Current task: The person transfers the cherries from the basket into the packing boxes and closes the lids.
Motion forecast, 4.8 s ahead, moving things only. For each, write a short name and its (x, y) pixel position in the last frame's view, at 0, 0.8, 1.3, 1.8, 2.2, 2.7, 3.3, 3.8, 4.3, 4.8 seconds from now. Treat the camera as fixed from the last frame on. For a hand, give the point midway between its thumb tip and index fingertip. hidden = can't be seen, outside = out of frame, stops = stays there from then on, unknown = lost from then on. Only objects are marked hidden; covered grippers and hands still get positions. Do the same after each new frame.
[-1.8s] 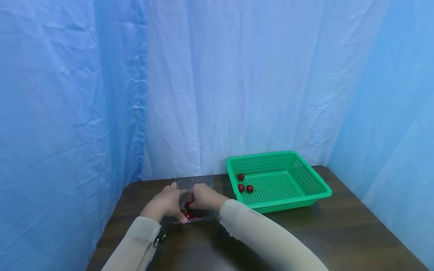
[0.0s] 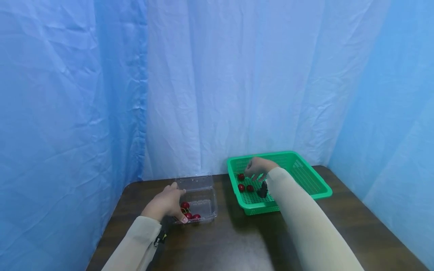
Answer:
red cherry: (250, 188) (250, 188) (251, 187) (249, 176) (237, 169) (214, 175) (198, 193) (192, 209) stops
right hand: (242, 174) (244, 185) (248, 187) (243, 175) (236, 168) (211, 177) (196, 195) (190, 210) (191, 206) (207, 176)

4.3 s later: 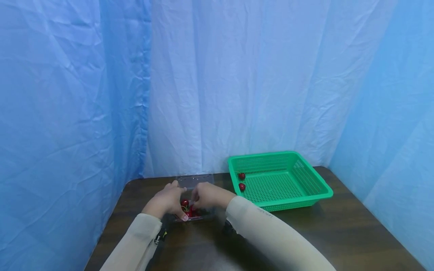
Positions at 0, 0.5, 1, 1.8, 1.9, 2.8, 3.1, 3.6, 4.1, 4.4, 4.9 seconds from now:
red cherry: (241, 176) (241, 176) (241, 176) (242, 176) (242, 176) (243, 179) (245, 176) (240, 168) (218, 170) (208, 178) (197, 197)
right hand: (192, 204) (208, 175) (230, 164) (237, 173) (236, 175) (237, 179) (240, 173) (241, 165) (215, 171) (204, 181) (195, 198)

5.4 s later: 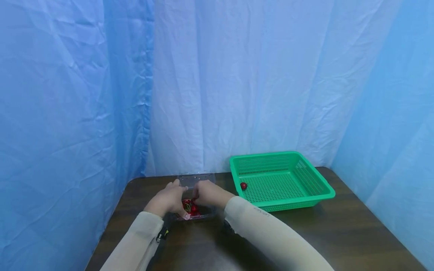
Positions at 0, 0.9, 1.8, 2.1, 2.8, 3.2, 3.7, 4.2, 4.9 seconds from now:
red cherry: (243, 186) (243, 186) (244, 186) (244, 185) (246, 181) (242, 170) (223, 170) (202, 193) (201, 204)
right hand: (193, 201) (228, 163) (239, 183) (239, 186) (241, 180) (239, 171) (221, 172) (201, 196) (199, 195)

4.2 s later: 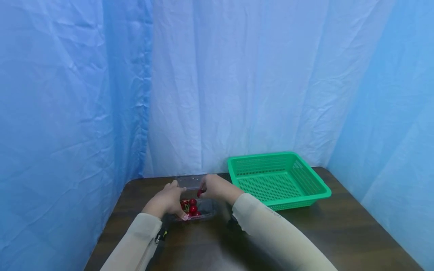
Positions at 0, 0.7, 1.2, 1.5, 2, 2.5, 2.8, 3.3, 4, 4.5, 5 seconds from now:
red cherry: (200, 193) (199, 204) (199, 204) (199, 204) hidden hidden hidden hidden hidden hidden hidden
left hand: (186, 202) (184, 202) (173, 188) (169, 190) (171, 190) (169, 180) (168, 177) (170, 182) (172, 193) stops
right hand: (199, 196) (197, 195) (208, 181) (211, 184) (210, 185) (211, 184) (211, 184) (211, 184) (213, 184) (213, 188) (211, 190)

